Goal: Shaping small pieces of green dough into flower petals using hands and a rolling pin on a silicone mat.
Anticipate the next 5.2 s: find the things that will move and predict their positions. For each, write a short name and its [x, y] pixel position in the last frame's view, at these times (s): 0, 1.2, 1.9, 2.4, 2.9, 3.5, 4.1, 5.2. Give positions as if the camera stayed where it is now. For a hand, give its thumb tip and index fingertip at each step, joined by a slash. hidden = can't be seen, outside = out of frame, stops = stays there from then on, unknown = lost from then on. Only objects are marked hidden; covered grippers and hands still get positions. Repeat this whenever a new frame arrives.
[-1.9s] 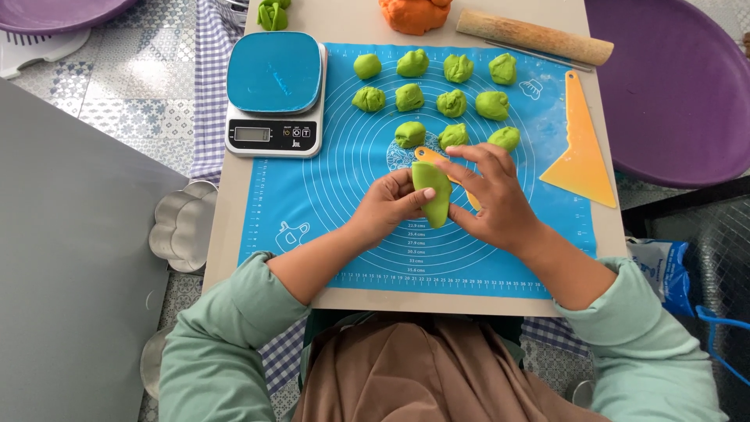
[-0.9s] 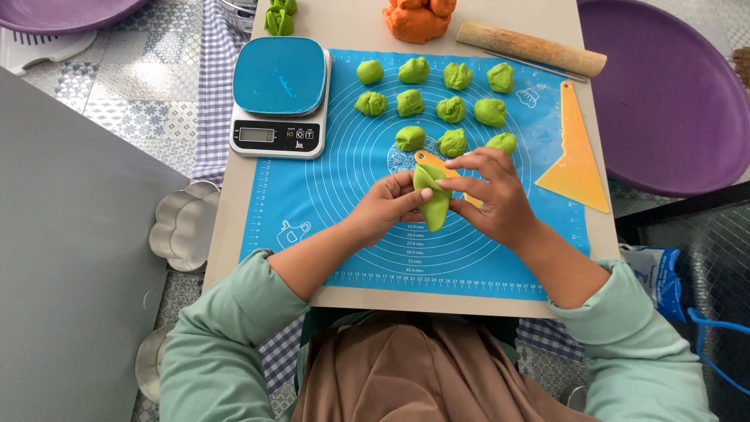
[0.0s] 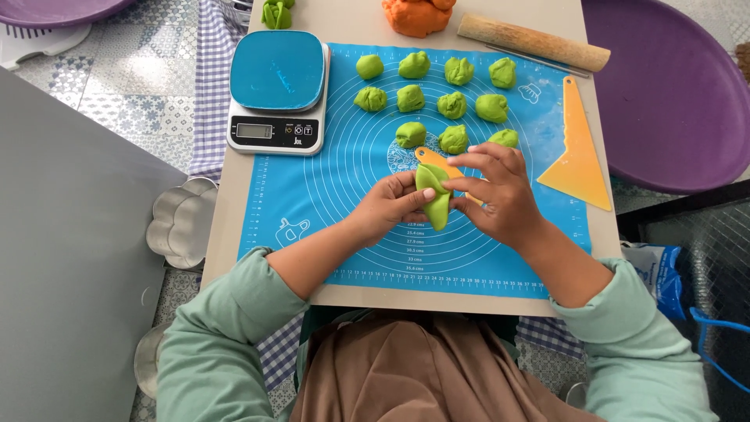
folded green dough piece: [432, 195] [434, 186] [428, 202] [431, 203] [437, 192] [436, 196] [427, 180] [433, 189]
left hand: [436, 192]/[442, 182] [425, 179]/[441, 181] [429, 185]/[444, 208] [427, 189]/[448, 204] [427, 186]/[445, 181] [434, 195]/[443, 189] [417, 174]/[436, 161] [428, 195]/[446, 178]
right hand: [443, 202]/[446, 185] [458, 184]/[447, 169] [443, 200]/[439, 189] [445, 203]/[444, 182] [447, 202]/[452, 182] [444, 197]/[448, 197] [435, 205]/[437, 202] [447, 197]/[446, 190]

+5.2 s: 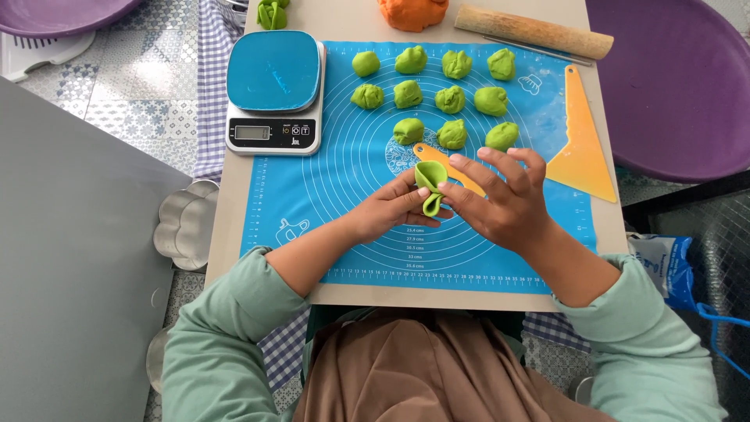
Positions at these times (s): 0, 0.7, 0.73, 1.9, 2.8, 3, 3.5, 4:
folded green dough piece: [431, 186] [433, 187] [433, 187] [407, 161] stops
thin metal stick: [538, 50] [538, 50] [538, 50] [538, 50] [530, 62] [535, 45] outside [560, 37]
wooden rolling pin: [533, 33] [533, 33] [533, 33] [533, 33] [533, 33] [520, 8] [512, 16] [499, 39]
left hand: [426, 192]/[444, 175] [428, 189]/[444, 176] [427, 189]/[444, 176] [394, 155]/[426, 156] [388, 151]/[411, 152] stops
right hand: [445, 195]/[443, 187] [440, 196]/[441, 179] [441, 197]/[441, 181] [536, 103]/[537, 96] [543, 58]/[553, 53] [573, 32]/[569, 39] [586, 16]/[576, 4] [550, 50]/[574, 46]

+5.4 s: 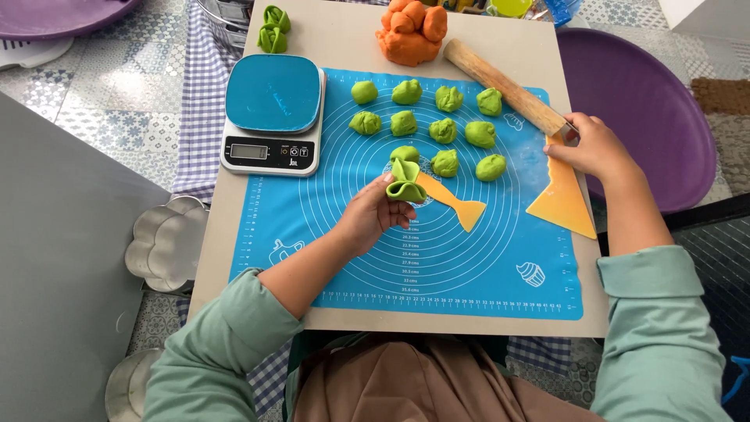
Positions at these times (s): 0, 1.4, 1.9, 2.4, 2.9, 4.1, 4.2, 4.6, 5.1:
folded green dough piece: [405, 182] [405, 181] [406, 178] [405, 179] [407, 181] [419, 193] [421, 196] [425, 203] [429, 209]
thin metal stick: [571, 127] [562, 99] [585, 125] [564, 99] [641, 47] [522, 231] stops
triangular orange dough scraper: [562, 193] [569, 168] [585, 165] [602, 142] stops
left hand: [391, 176]/[411, 178] [392, 176]/[412, 179] [392, 173]/[412, 177] [391, 174]/[412, 177] [394, 176]/[415, 178] [410, 192]/[427, 181] [414, 197]/[430, 184] [420, 203]/[433, 191] [424, 207]/[438, 199]
right hand: [546, 149]/[559, 122] [558, 119]/[553, 114] [560, 134]/[578, 123] [563, 102]/[554, 94] [628, 53]/[610, 59] [468, 235]/[462, 226] [462, 228]/[461, 224] [447, 225]/[449, 221] [443, 234]/[449, 227]

